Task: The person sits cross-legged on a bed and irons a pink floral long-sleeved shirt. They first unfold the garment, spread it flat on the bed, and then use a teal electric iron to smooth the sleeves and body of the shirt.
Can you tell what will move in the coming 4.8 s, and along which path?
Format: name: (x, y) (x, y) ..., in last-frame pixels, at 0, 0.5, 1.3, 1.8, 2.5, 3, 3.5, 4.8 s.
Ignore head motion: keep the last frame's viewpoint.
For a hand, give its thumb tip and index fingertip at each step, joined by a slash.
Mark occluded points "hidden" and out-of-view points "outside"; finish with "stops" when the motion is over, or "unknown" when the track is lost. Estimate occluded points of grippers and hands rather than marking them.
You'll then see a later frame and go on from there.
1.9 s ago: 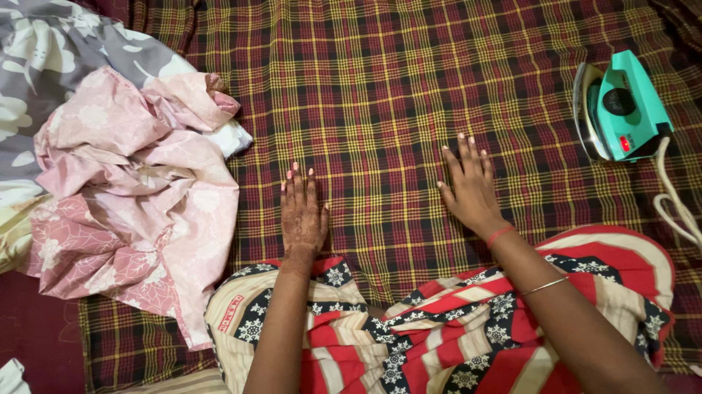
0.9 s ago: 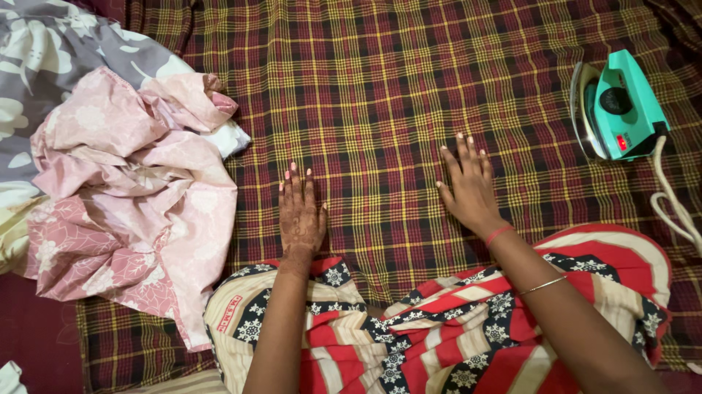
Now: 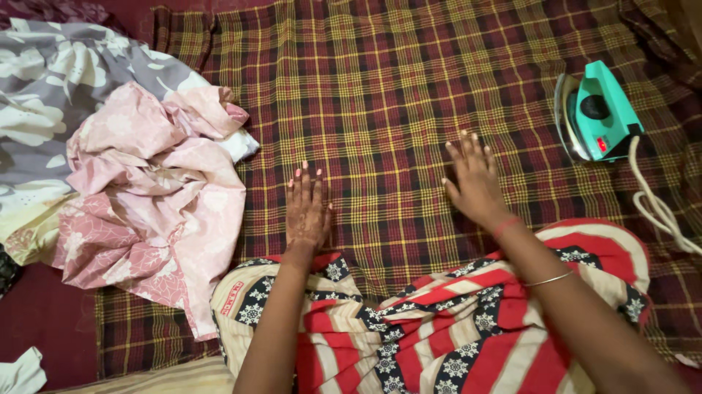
teal electric iron: (598, 113) (603, 104) (596, 111) (573, 118) (635, 113) (624, 118) stops
pink floral shirt: (159, 205) (159, 205) (159, 205) (159, 205) (159, 205) (159, 205) (159, 205) (170, 187)
left hand: (331, 203)/(317, 171) (412, 181)/(406, 143) (449, 205)/(445, 165) (437, 210)/(426, 175) (442, 204)/(435, 165) (433, 199)/(425, 159) (315, 219)/(298, 181) (234, 223)/(205, 211)
right hand: (445, 180)/(452, 144) (575, 140)/(595, 107) (548, 129)/(560, 115) (533, 133)/(533, 132) (594, 121)/(596, 124) (539, 143)/(561, 126) (366, 203)/(376, 187) (255, 187)/(248, 176)

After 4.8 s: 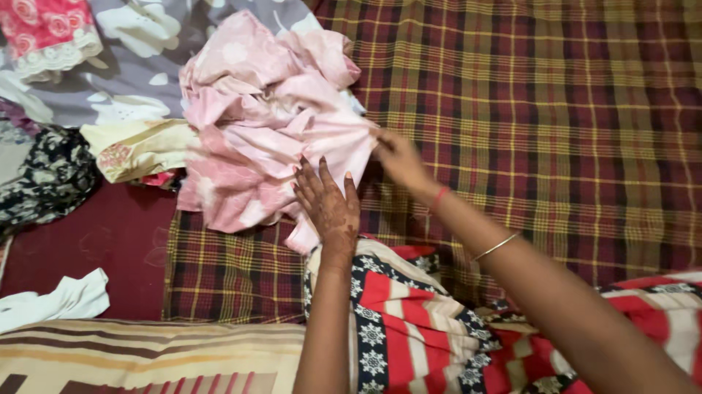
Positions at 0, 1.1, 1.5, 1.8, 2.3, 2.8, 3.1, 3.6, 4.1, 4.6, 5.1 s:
pink floral shirt: (274, 126) (527, 162) (531, 155) (607, 142) (633, 117) (555, 177) (570, 174) (579, 170) (549, 186) (538, 189) (577, 168)
left hand: (349, 176)/(320, 158) (526, 203)/(521, 185) (496, 181)/(492, 155) (546, 120)/(528, 117) outside (509, 221)/(486, 203) (544, 200)/(498, 167) (534, 129)/(533, 130) (540, 177)/(532, 157) (537, 190)/(514, 169) (530, 100)/(536, 100)
right hand: (373, 144)/(366, 131) (601, 200)/(626, 163) (613, 158)/(600, 133) outside outside (568, 211)/(563, 172) (576, 177)/(573, 173) (672, 150)/(688, 129) outside (633, 166)/(620, 144) outside

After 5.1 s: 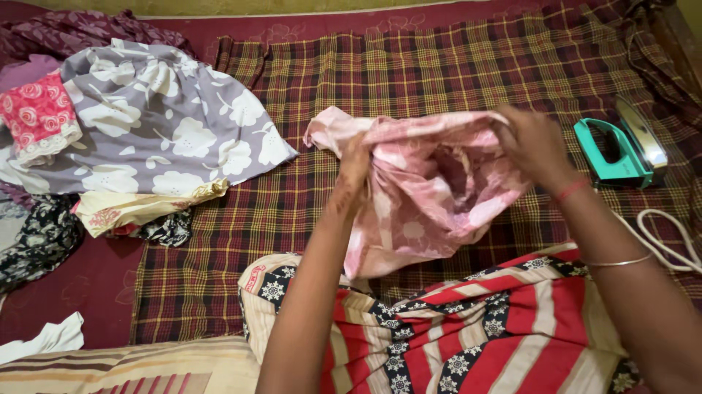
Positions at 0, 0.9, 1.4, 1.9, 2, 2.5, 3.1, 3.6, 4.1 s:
pink floral shirt: (428, 181) (419, 209) (437, 213) (444, 195) (441, 195) (440, 199) (437, 200) (434, 203) (428, 190)
left hand: (373, 135)/(384, 134) (433, 227)/(411, 200) (413, 182)/(419, 149) (435, 194)/(420, 168) (458, 213)/(441, 193) (407, 171)/(400, 167) (419, 174)/(423, 169) (413, 161)/(419, 147) (429, 170)/(370, 157)
right hand: (491, 123)/(496, 120) (450, 222)/(436, 192) (473, 164)/(467, 155) (498, 137)/(487, 136) (499, 133)/(484, 135) (496, 137)/(476, 144) (492, 142)/(469, 150) (469, 177)/(470, 161) (434, 219)/(439, 173)

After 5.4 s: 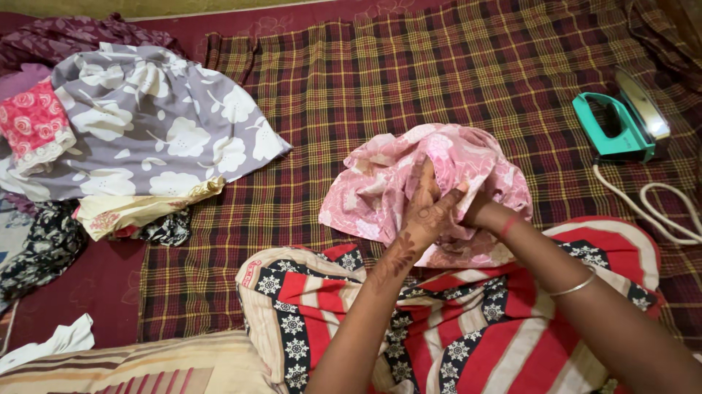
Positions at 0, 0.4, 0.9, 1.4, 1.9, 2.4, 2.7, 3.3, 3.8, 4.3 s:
pink floral shirt: (428, 188) (426, 191) (436, 201) (461, 166) (422, 86) (402, 146) (398, 148) (399, 160) (396, 161) (388, 164)
left hand: (461, 191)/(431, 158) (458, 189)/(402, 148) (401, 163)/(366, 148) (448, 112)/(441, 99) (434, 35)/(423, 44) (420, 89)/(421, 85) (390, 105)/(395, 103) (395, 146)/(389, 124) (414, 151)/(401, 130) (423, 157)/(420, 147)
right hand: (438, 206)/(433, 198) (444, 205)/(445, 202) (495, 159)/(494, 154) (483, 72)/(482, 69) outside (438, 113)/(444, 88) (436, 125)/(456, 92) (460, 129)/(461, 127) (472, 120)/(458, 116) (433, 169)/(429, 157)

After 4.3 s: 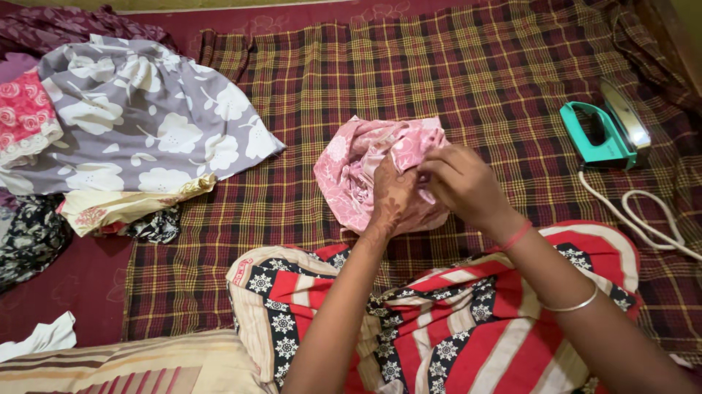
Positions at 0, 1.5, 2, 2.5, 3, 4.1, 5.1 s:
pink floral shirt: (384, 173) (392, 182) (389, 183) (392, 186) (393, 186) (402, 185) (395, 197)
left hand: (419, 167)/(416, 156) (419, 171)/(421, 157) (401, 176)/(402, 163) (408, 180)/(411, 174) (418, 196)/(421, 174) (424, 192)/(433, 173) (425, 214)/(422, 198)
right hand: (429, 180)/(426, 169) (457, 150)/(468, 147) (473, 129)/(472, 128) (450, 159)/(448, 162) (439, 162)/(441, 159) (465, 156)/(468, 156) (443, 218)/(438, 196)

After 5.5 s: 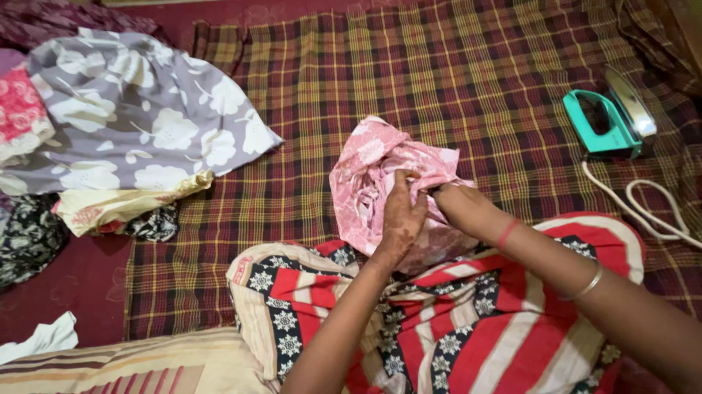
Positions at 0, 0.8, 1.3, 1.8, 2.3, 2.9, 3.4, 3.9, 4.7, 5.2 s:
pink floral shirt: (397, 192) (418, 189) (428, 190) (425, 186) (422, 185) (429, 173) (427, 182) (399, 101) (392, 145) (399, 142)
left hand: (423, 190)/(415, 172) (429, 198)/(420, 183) (426, 164)/(404, 143) (426, 121)/(437, 129) (420, 108)/(425, 120) (384, 126)/(385, 124) (358, 166)/(354, 165) (283, 172)/(295, 172) (347, 196)/(323, 194) (313, 184)/(316, 181)
right hand: (444, 206)/(436, 203) (522, 148)/(523, 145) (614, 100)/(624, 94) (531, 136)/(542, 137) (494, 142)/(498, 130) (565, 7)/outside (477, 145)/(474, 141) (533, 103)/(541, 99) (367, 172)/(367, 170) (348, 161)/(352, 148)

